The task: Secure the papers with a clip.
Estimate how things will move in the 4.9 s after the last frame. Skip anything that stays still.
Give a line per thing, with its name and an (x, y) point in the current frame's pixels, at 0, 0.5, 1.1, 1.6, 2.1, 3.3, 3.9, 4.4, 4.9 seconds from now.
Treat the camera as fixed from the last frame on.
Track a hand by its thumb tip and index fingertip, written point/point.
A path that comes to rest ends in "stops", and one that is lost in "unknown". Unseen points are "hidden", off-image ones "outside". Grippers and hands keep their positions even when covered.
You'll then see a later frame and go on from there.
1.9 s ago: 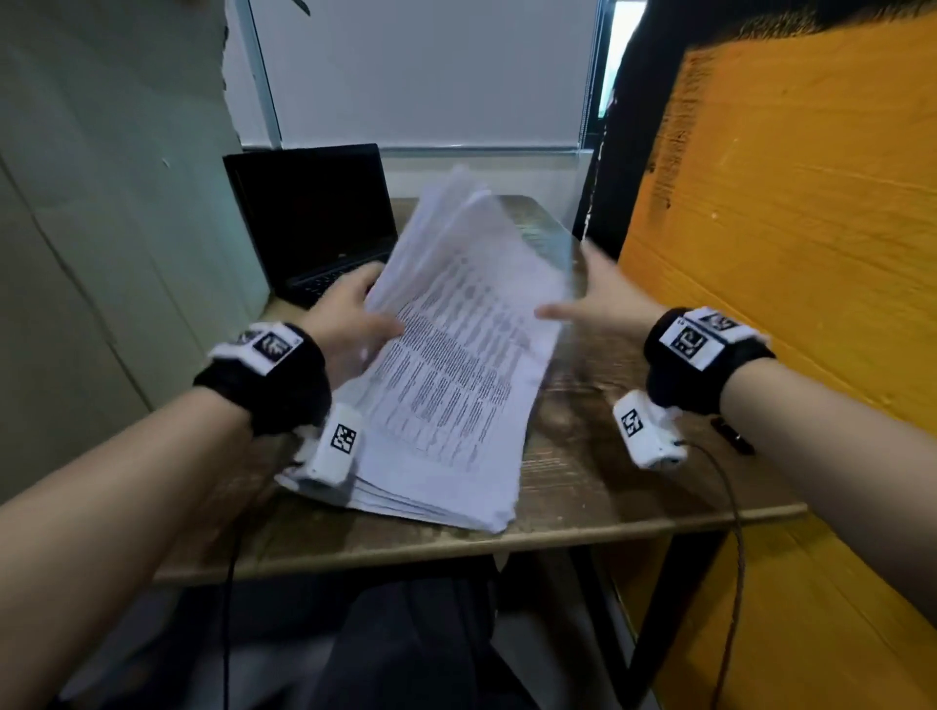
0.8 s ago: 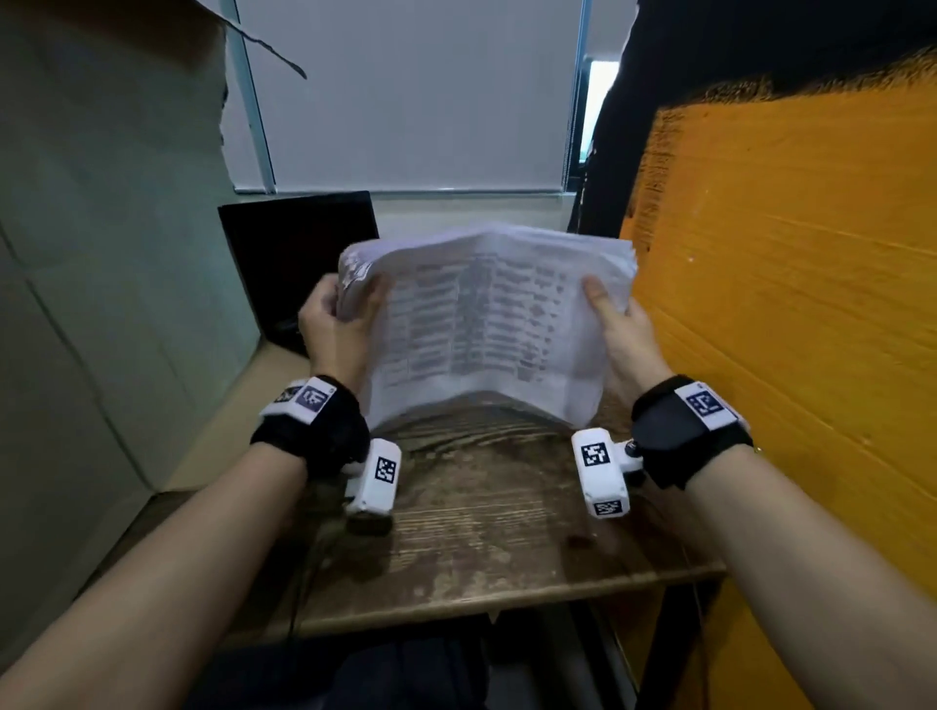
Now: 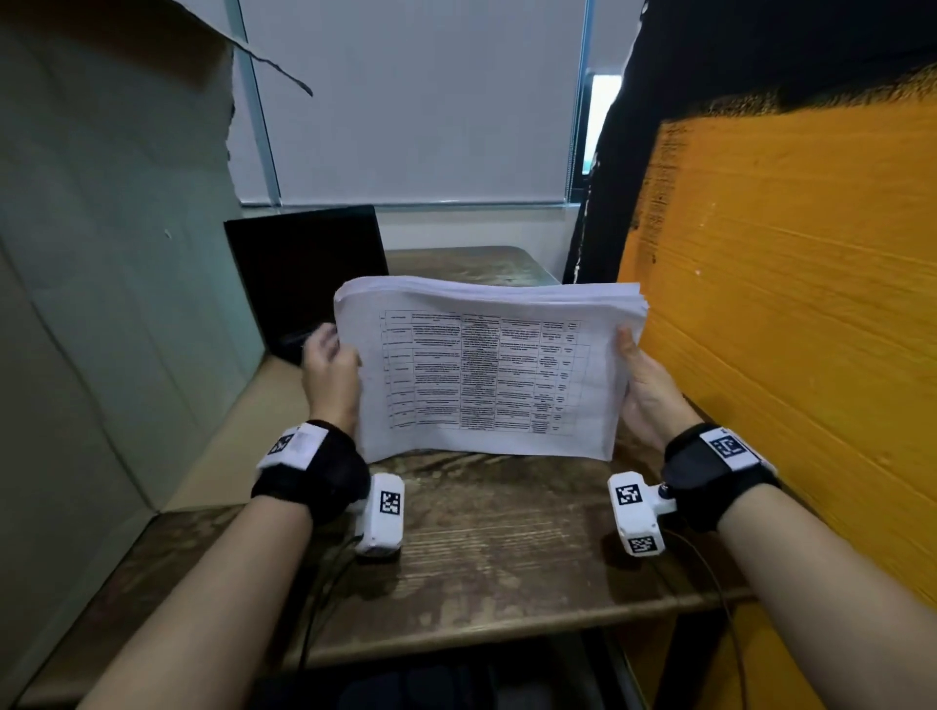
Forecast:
stack of printed papers: (486, 372) (489, 375) (491, 376) (482, 373) (478, 376) (499, 260) (486, 335) (509, 247) (494, 266)
left hand: (359, 352)/(347, 331) (366, 345)/(374, 322) (389, 365)/(401, 353) (403, 361)/(401, 342) (397, 370)/(392, 351) (425, 244)/(418, 228) (400, 254)/(395, 258) (427, 172)/(426, 176) (444, 191)/(428, 190)
right hand: (617, 328)/(583, 329) (624, 324)/(585, 328) (613, 332)/(588, 331) (577, 330)/(627, 287) (548, 341)/(523, 263) (540, 287)/(546, 252) (550, 289)/(537, 280) (549, 204)/(545, 217) (537, 248)/(547, 229)

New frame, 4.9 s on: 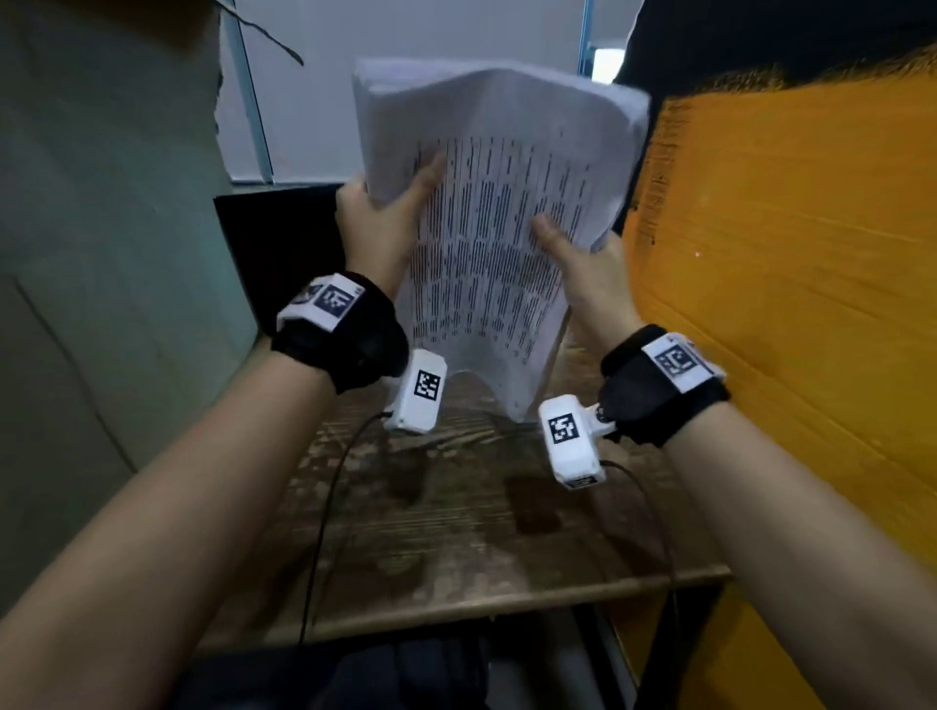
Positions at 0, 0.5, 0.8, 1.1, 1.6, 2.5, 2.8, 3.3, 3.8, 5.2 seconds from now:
stack of printed papers: (490, 242) (470, 332) (471, 383) (481, 254) (492, 322) (487, 451) (466, 455) stops
black binder clip: hidden hidden hidden hidden hidden (463, 299) (468, 331) (439, 342) (435, 359) (526, 352)
left hand: (439, 163)/(423, 162) (420, 288)/(421, 289) (407, 353)/(404, 363) (383, 222)/(380, 204) (448, 288)/(425, 283) (446, 422)/(445, 436) (437, 414)/(436, 418) (413, 370)/(418, 329) (436, 369)/(435, 367) (426, 376)/(434, 370)
right hand: (535, 224)/(545, 205) (519, 289)/(528, 291) (523, 349)/(540, 352) (530, 225)/(543, 205) (538, 300)/(536, 305) (482, 294)/(482, 300) (487, 332)/(475, 334) (458, 333)/(462, 339) (438, 345)/(443, 339) (582, 330)/(535, 345)

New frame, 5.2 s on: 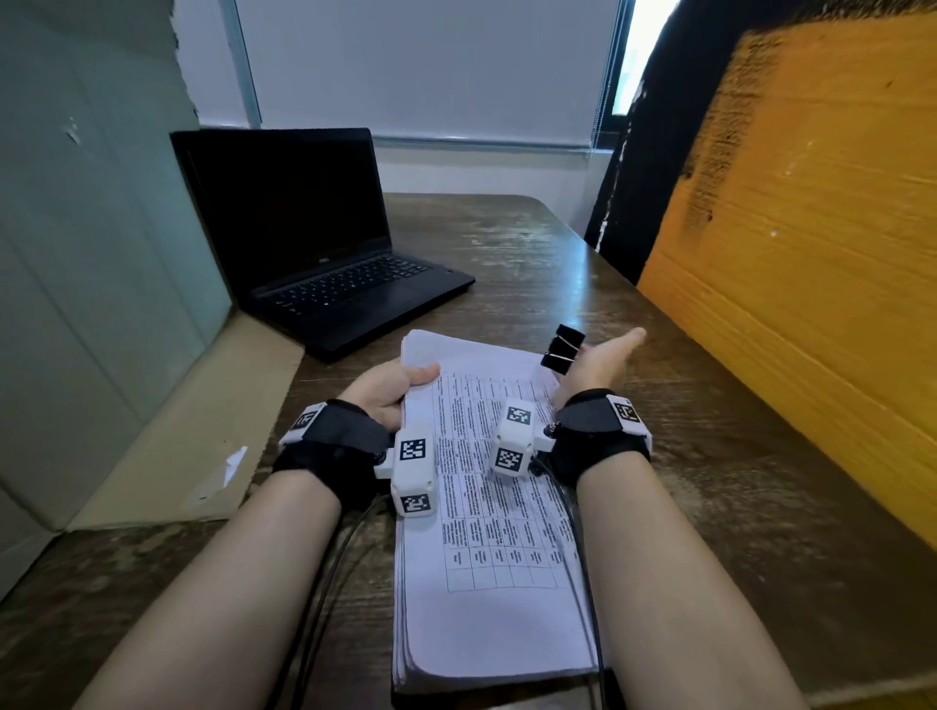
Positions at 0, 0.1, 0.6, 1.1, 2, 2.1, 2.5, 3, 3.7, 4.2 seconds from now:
stack of printed papers: (490, 483) (495, 480) (514, 459) (513, 451) (523, 448) stops
black binder clip: (564, 350) (578, 352) (560, 256) (527, 275) (523, 286) (523, 288) (524, 283) (524, 286) stops
left hand: (437, 376)/(447, 368) (436, 369)/(445, 355) (463, 327)/(470, 302) (462, 312)/(469, 292) (467, 301)/(470, 288) (462, 304)/(465, 286) (454, 306)/(454, 281) (454, 307)/(452, 285) (447, 307)/(447, 280) (448, 307)/(441, 282)
right hand: (639, 326)/(575, 341) (659, 328)/(589, 344) (600, 160)/(594, 216) (526, 183)/(552, 237) (502, 171)/(535, 237) (505, 179)/(536, 242) (485, 202)/(526, 248) (475, 201)/(510, 240) (477, 218)/(524, 248) (494, 203)/(525, 248)

